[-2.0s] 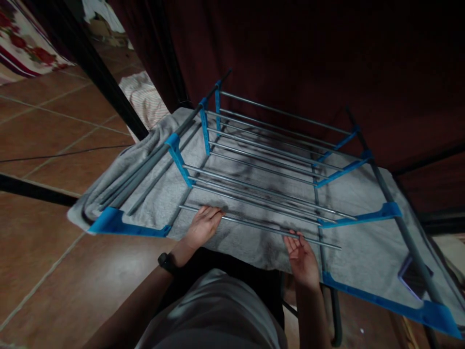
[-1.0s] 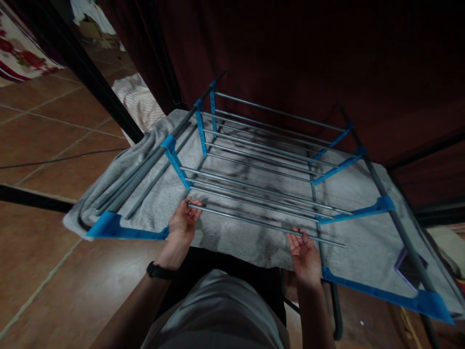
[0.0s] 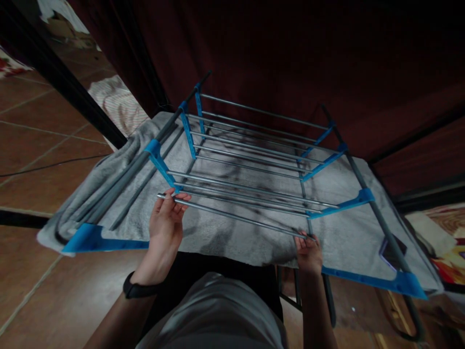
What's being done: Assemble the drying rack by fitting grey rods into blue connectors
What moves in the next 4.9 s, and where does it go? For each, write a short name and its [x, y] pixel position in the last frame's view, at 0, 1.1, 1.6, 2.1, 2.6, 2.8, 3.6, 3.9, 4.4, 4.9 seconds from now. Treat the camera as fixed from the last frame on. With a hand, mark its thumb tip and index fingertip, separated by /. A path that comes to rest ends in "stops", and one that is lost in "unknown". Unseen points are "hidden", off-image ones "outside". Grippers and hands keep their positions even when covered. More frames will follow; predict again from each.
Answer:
grey metal rod: [243, 219] [202, 196] [200, 177] [263, 172] [259, 208] [247, 214] [236, 224] stops
left hand: [171, 193]/[175, 191] [225, 206]/[225, 194] [233, 205]/[231, 193] [244, 220]/[247, 213] [233, 220]/[241, 213] [225, 220]/[234, 214] [213, 227]/[223, 221] [213, 227]/[220, 222] [210, 226]/[215, 223] [200, 224]/[205, 222]
right hand: [307, 239]/[313, 237] [281, 239]/[281, 238] [252, 246]/[250, 243] [220, 252]/[218, 255] [251, 238]/[246, 233] [266, 232]/[263, 226] [307, 229]/[311, 228] [307, 231]/[309, 232] [305, 230]/[306, 237] [306, 231]/[306, 237]

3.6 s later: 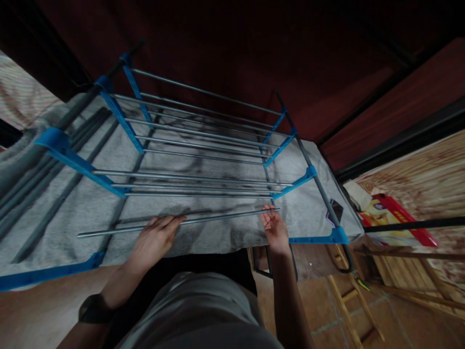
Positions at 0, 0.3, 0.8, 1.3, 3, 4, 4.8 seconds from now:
grey metal rod: [200, 219] [202, 221] [203, 222] [200, 222] [210, 219] [217, 222] [214, 221]
left hand: [173, 228]/[186, 219] [174, 228]/[182, 221] [170, 228]/[178, 223] [158, 228]/[165, 224] [138, 222]/[146, 217] [149, 227]/[162, 211] [149, 225]/[155, 215]

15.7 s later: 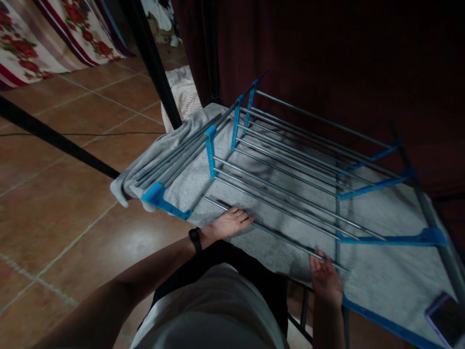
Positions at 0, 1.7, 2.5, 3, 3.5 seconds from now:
grey metal rod: [267, 231] [278, 228] [270, 229] [266, 234] [264, 234]

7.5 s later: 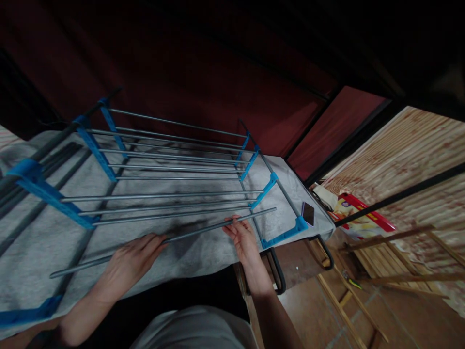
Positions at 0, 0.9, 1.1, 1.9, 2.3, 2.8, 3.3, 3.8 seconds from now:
grey metal rod: [193, 234] [195, 239] [192, 241] [189, 241] [183, 240] [195, 228] [194, 232] [191, 233]
left hand: [162, 248]/[163, 245] [158, 253]/[170, 243] [153, 258]/[170, 243] stops
right hand: [234, 220]/[235, 219] [243, 227]/[243, 226] [241, 229]/[241, 228] [242, 229]/[242, 228] [243, 220]/[245, 221] [253, 205]/[252, 208] [266, 201]/[257, 204] [228, 219]/[228, 219]

